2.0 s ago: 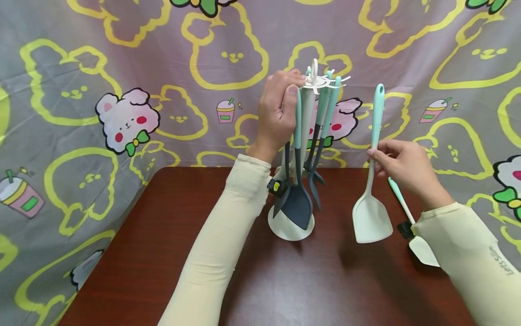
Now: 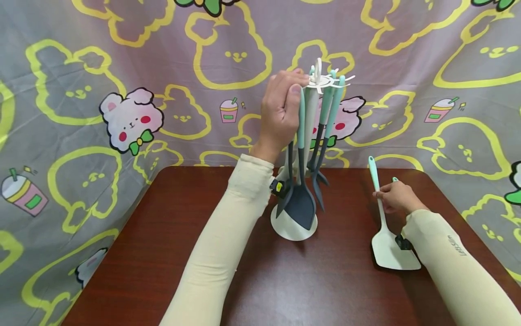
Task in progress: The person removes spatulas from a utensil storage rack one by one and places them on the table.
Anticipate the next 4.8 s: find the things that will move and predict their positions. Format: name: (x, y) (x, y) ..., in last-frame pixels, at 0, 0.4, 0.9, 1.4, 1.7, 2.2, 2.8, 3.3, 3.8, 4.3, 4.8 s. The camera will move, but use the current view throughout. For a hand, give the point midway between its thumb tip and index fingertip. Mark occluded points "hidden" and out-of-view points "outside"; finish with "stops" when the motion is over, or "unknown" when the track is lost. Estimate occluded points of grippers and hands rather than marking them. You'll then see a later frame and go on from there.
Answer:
white spatula with mint handle: (383, 216) (385, 221) (385, 222) (386, 223) (387, 224) (391, 226) (391, 226) (392, 226) (391, 225) (388, 217) (388, 217)
right hand: (376, 197) (379, 204) (379, 211) (380, 212) (380, 213) (382, 209) (382, 214) (382, 213) (384, 196) (376, 179) (363, 166)

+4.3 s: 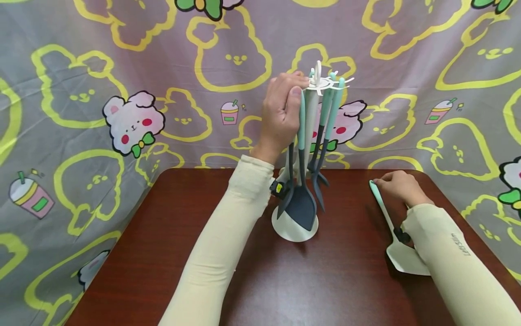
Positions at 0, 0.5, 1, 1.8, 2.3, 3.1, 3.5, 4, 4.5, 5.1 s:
right hand: (376, 182) (363, 168) (349, 157) (333, 141) (322, 141) (320, 145) (322, 145) stops

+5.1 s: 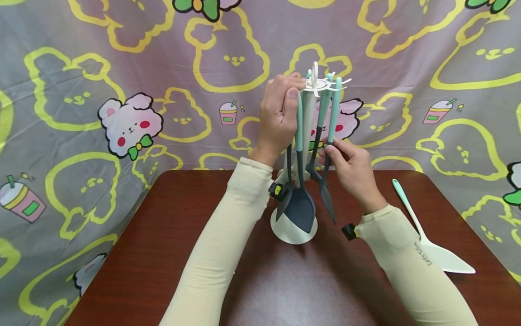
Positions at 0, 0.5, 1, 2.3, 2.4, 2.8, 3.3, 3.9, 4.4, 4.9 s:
dark gray spatula with mint handle: (328, 154) (330, 154) (332, 154) (335, 154) (336, 154) (337, 154) (339, 157) (346, 158) (348, 159) (353, 160)
right hand: (324, 144) (326, 144) (328, 143) (331, 141) (332, 141) (334, 142) (335, 146) (343, 145) (344, 148) (350, 147)

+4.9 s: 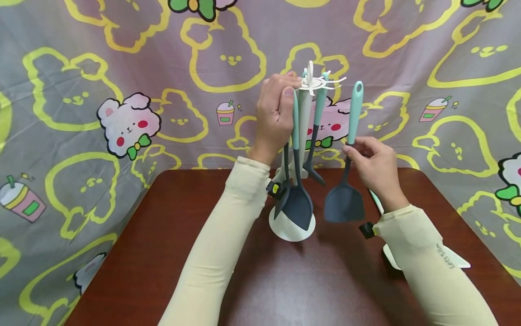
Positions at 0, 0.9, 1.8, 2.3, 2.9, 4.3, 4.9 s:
dark gray spatula with mint handle: (348, 158) (345, 178) (347, 203) (346, 213) (348, 222) (351, 225) (351, 227)
right hand: (345, 145) (344, 158) (343, 186) (343, 194) (343, 208) (352, 205) (352, 189)

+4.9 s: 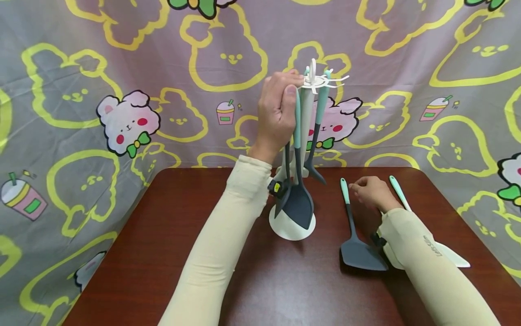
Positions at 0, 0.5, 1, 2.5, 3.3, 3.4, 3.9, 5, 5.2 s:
right hand: (352, 188) (341, 164) (331, 142) (314, 121) (314, 123) (315, 123) (318, 121) stops

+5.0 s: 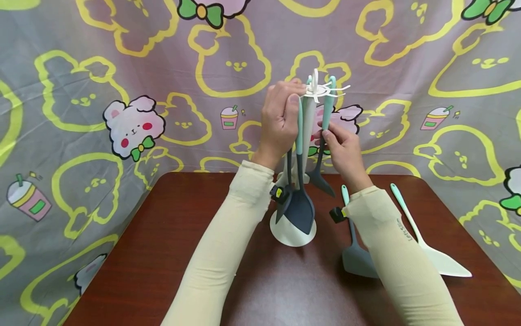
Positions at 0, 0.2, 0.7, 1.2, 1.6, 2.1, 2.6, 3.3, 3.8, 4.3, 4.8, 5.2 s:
dark gray spatula with mint handle: (323, 139) (323, 138) (324, 138) (324, 143) (328, 145) (331, 150) (330, 163) (324, 187) (318, 205) (318, 219) (318, 228) (318, 232)
right hand: (321, 127) (321, 126) (321, 125) (322, 128) (326, 132) (329, 137) (329, 147) (323, 167) (316, 184) (317, 199) (317, 207) (316, 214)

